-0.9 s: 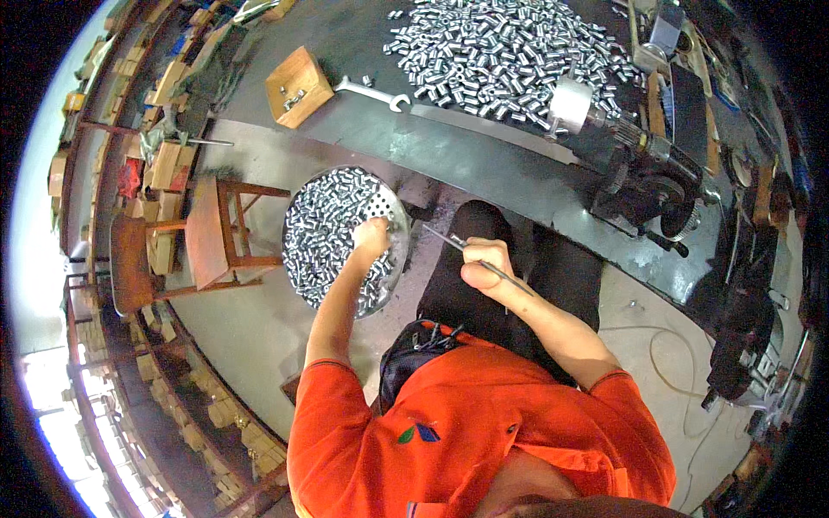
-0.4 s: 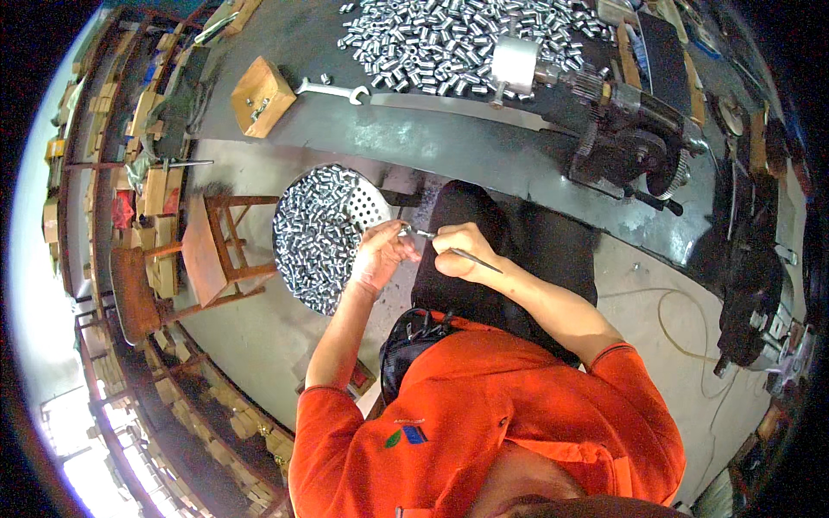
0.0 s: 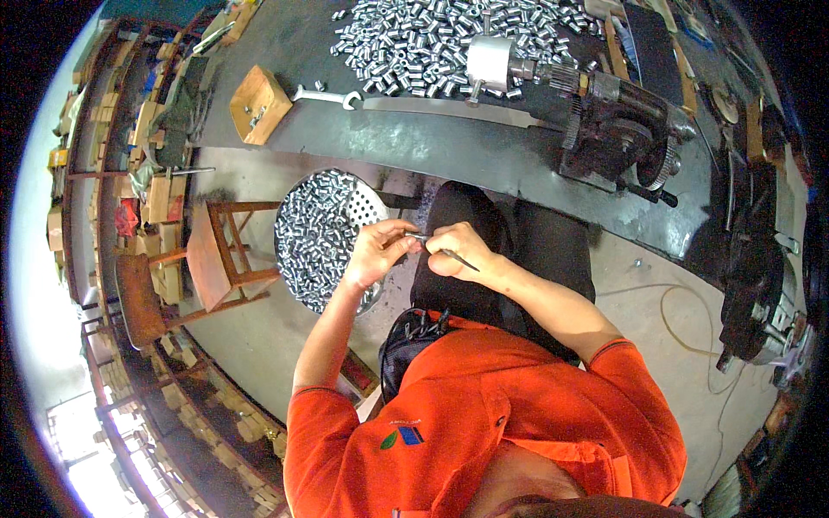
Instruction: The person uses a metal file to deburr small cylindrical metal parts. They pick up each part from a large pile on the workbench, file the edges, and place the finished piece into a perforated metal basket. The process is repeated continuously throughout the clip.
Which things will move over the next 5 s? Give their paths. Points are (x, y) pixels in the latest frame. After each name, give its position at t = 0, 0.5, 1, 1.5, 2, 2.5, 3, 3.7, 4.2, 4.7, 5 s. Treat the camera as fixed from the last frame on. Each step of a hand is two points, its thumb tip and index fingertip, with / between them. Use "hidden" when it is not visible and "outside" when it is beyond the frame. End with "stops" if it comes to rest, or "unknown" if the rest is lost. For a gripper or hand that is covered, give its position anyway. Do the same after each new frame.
slim metal file: (444, 251) (461, 238) (459, 237) (452, 243) (459, 240) (456, 243) (453, 246) (443, 252) (459, 239) (457, 239) (450, 257)
small cylindrical metal part: (408, 234) (374, 223) (388, 230) (375, 183) hidden hidden hidden hidden hidden hidden hidden
small cylindrical metal part: hidden hidden hidden hidden hidden hidden (377, 234) (409, 235) (376, 224) (387, 229) (392, 227)
left hand: (412, 239)/(416, 230) (379, 228)/(376, 219) (395, 234)/(394, 223) (383, 187)/(377, 174) (345, 109)/(336, 90) (368, 250)/(366, 244) (373, 239)/(376, 232) (409, 242)/(413, 230) (382, 228)/(381, 220) (392, 234)/(391, 223) (397, 229)/(398, 216)
right hand: (432, 265)/(445, 254) (445, 255)/(463, 246) (441, 254)/(456, 247) (444, 262)/(465, 256) (443, 253)/(465, 246) (442, 254)/(463, 249) (439, 257)/(456, 252) (430, 265)/(443, 256) (443, 255)/(461, 248) (441, 259)/(458, 250) (438, 271)/(455, 261)

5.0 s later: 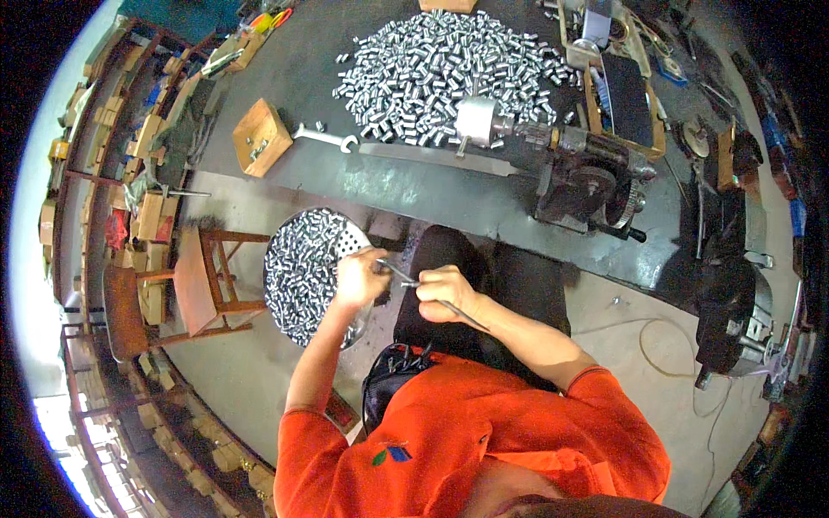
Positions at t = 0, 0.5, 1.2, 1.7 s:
left hand: (384, 268)/(385, 256) (360, 80)/(351, 63) (361, 279)/(354, 280) (358, 263)/(353, 259)
right hand: (422, 308)/(438, 299) (425, 291)/(443, 287) stops

